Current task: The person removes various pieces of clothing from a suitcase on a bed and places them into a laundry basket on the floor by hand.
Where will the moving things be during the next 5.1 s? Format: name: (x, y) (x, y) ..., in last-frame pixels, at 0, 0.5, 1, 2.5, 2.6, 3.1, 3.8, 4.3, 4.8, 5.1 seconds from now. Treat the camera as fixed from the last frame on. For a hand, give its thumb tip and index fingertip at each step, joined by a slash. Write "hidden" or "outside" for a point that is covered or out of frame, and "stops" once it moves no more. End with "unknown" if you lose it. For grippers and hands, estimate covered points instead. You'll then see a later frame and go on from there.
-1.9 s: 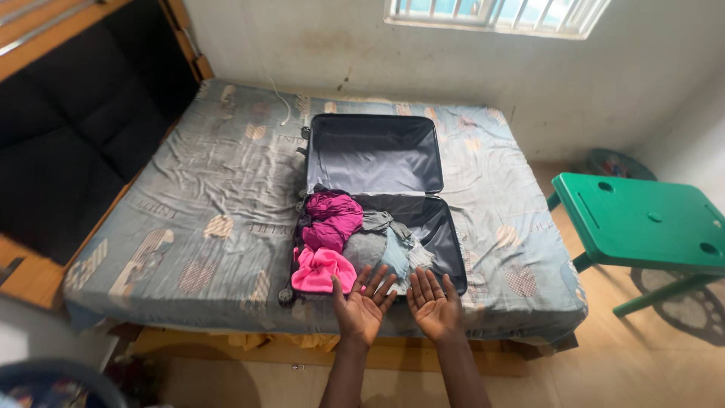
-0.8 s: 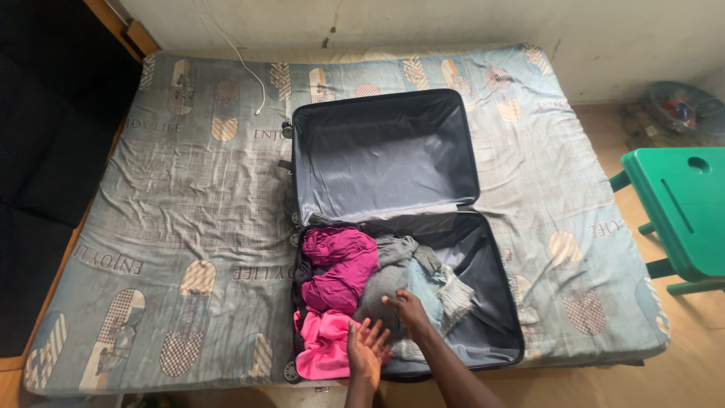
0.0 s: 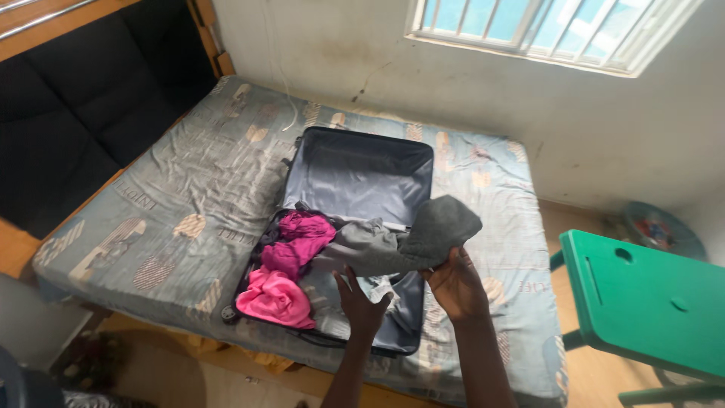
dark gray zip-up garment: (408, 240) (445, 234) (376, 251) (364, 356) (354, 378) outside outside outside outside outside
left hand: (388, 295)/(347, 267) (387, 221)/(392, 215) (349, 182)/(367, 186) (322, 378)/(333, 337) outside/(291, 382) outside unknown
right hand: (460, 250)/(442, 229) (519, 211)/(507, 201) (396, 269)/(390, 258) (378, 342)/(364, 340) (362, 364)/(349, 368) (252, 397)/(274, 405) outside outside outside outside

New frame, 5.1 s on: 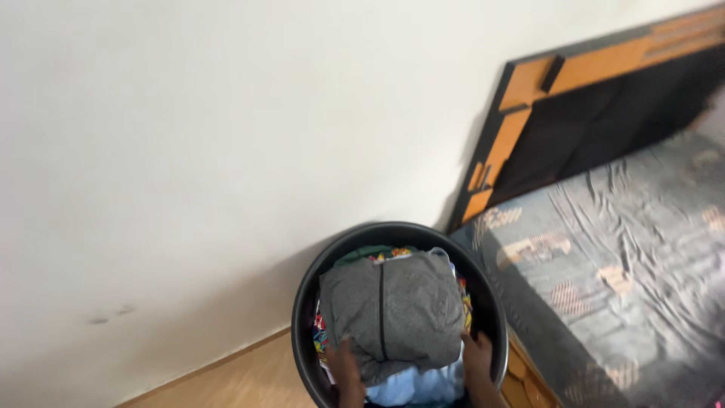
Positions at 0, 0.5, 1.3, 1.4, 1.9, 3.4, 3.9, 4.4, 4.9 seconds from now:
left hand: (349, 327)/(330, 328) (402, 338)/(378, 298) (483, 407)/(482, 401) outside outside outside outside outside outside
right hand: (460, 324)/(462, 315) (394, 331)/(427, 302) outside outside unknown

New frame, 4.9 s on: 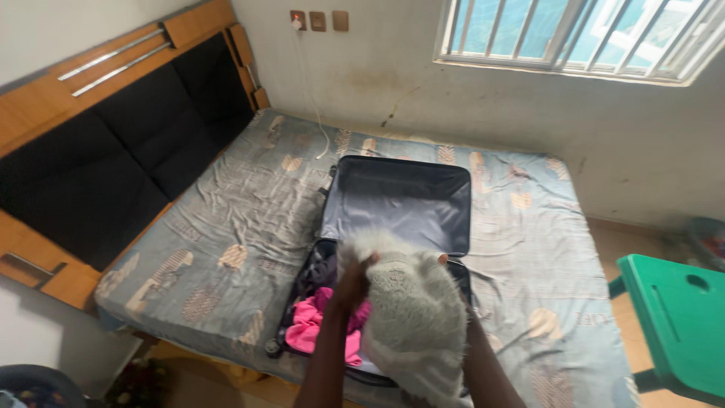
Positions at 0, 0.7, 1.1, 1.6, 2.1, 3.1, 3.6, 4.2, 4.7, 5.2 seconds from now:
light gray striped fuzzy sweater: (410, 312) (400, 302) (443, 329) outside outside outside outside outside outside outside
left hand: (371, 255)/(376, 256) (329, 260)/(338, 252) (297, 342)/(313, 309) outside unknown
right hand: (431, 264)/(412, 265) (472, 252)/(454, 256) (578, 256)/(517, 256) (562, 327)/(478, 342) outside (98, 407)/outside outside outside/(56, 395) outside/(94, 392) outside

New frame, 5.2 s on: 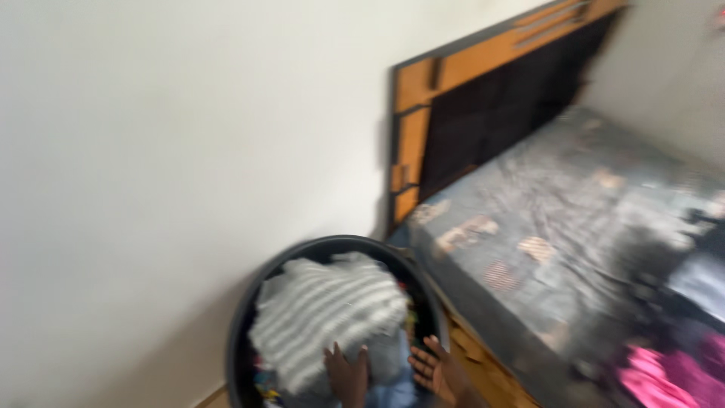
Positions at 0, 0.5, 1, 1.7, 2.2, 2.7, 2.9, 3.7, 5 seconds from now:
magenta top: (693, 372) (693, 372) (693, 372) (693, 372) (707, 374) outside outside outside outside
left hand: (367, 341)/(339, 338) outside outside (699, 374)/(720, 396) (666, 359)/(660, 374) outside outside outside outside
right hand: (436, 337)/(425, 345) outside outside outside (724, 394)/(715, 398) outside outside outside outside

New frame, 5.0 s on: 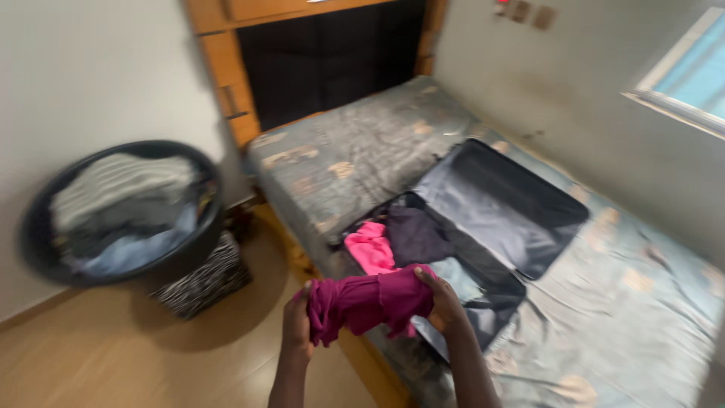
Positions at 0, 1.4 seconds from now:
magenta top: (368, 303) (119, 206)
left hand: (306, 284)/(321, 287) outside/(21, 191)
right hand: (418, 272)/(405, 274) (179, 135)/(171, 143)

